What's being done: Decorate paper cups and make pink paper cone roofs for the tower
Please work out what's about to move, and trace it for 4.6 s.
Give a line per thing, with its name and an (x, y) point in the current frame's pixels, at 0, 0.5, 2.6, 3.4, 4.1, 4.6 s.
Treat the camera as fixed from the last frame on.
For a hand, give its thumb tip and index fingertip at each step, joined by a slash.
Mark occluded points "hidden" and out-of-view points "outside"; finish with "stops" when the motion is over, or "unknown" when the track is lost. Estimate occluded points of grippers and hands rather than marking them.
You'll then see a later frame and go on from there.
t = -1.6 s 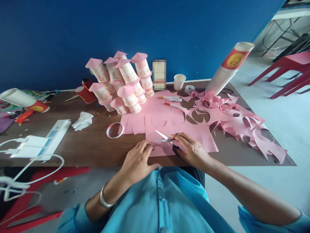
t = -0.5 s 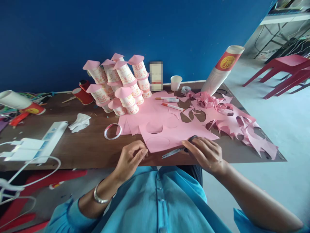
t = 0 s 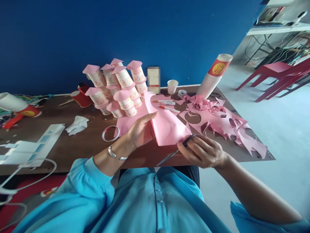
black-handled scissors: (176, 151) (173, 130) (176, 130) (170, 135) stops
pink paper sheet with cutouts: (168, 124) (161, 67) (167, 111) (164, 113) stops
left hand: (158, 112)/(164, 121) (156, 66)/(153, 69) (165, 118)/(160, 118) (161, 122)/(158, 124) (161, 122)/(157, 122) (161, 122)/(157, 120)
right hand: (181, 145)/(175, 147) (167, 140)/(167, 126) (176, 129)/(169, 133) (168, 136)/(164, 140) (167, 136)/(165, 142) (168, 137)/(168, 144)

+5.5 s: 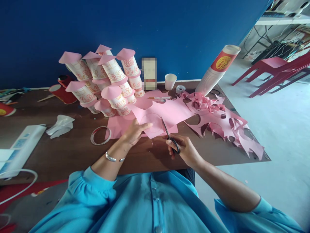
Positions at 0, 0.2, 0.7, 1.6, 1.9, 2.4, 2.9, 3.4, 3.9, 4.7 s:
black-handled scissors: (169, 137) (169, 137) (170, 137) (170, 136) (170, 136) (169, 136) (170, 137) (170, 136) (170, 130) (164, 126)
left hand: (156, 125)/(152, 120) (156, 125)/(152, 120) (155, 125)/(154, 118) (153, 125)/(154, 116) (153, 125)/(153, 119) (154, 128)/(150, 125) (153, 127)/(149, 124) (152, 125)/(149, 122) (150, 122)/(152, 116) (148, 121)/(150, 113)
right hand: (165, 140)/(167, 147) (164, 141)/(169, 148) (164, 142)/(170, 148) (165, 142)/(171, 147) (165, 142)/(170, 148) (165, 142)/(169, 147) (165, 143)/(170, 148) (165, 143)/(168, 147) (166, 137)/(165, 137) (164, 131)/(158, 131)

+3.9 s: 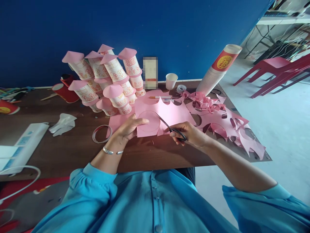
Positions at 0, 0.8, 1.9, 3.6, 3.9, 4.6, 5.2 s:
black-handled scissors: (171, 129) (165, 125) (167, 126) (169, 128) stops
right hand: (167, 135)/(166, 136) (164, 129)/(159, 130) (165, 130)/(160, 132) (168, 133)/(162, 134) (168, 132)/(163, 134) (167, 135)/(162, 134) (167, 136)/(161, 135)

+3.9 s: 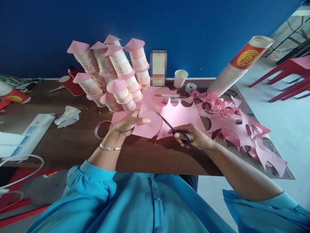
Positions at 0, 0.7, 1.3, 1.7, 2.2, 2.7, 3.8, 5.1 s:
black-handled scissors: (174, 130) (174, 130) (173, 132) (172, 133) (172, 133) (172, 133) (177, 128) (182, 120)
right hand: (173, 135)/(166, 136) (171, 138)/(165, 135) (171, 139)/(165, 137) (170, 143)/(164, 137) (170, 142)/(164, 137) (171, 142)/(165, 139) (174, 131)/(167, 131) (174, 124)/(174, 118)

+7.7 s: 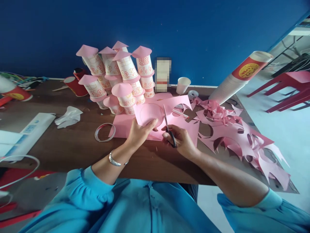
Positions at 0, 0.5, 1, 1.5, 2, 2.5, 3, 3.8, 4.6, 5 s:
pink paper sheet with cutouts: (170, 113) (171, 114) (172, 114) (171, 114) (171, 114) (170, 115) (170, 116) (170, 120) (172, 126) (172, 126)
left hand: (159, 119)/(155, 121) (162, 121)/(158, 122) (162, 121)/(158, 122) (162, 121)/(157, 123) (160, 121)/(155, 122) (158, 119)/(154, 124) (156, 120)/(152, 127) (152, 118)/(146, 127) stops

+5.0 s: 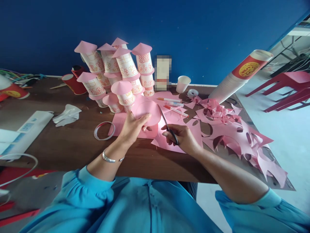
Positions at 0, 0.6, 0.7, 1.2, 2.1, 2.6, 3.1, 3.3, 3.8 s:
left hand: (152, 115)/(145, 124) (153, 114)/(144, 120) (152, 113)/(145, 120) (152, 114)/(145, 118) (153, 115)/(143, 117) (153, 116)/(143, 116) (152, 116)/(148, 112) stops

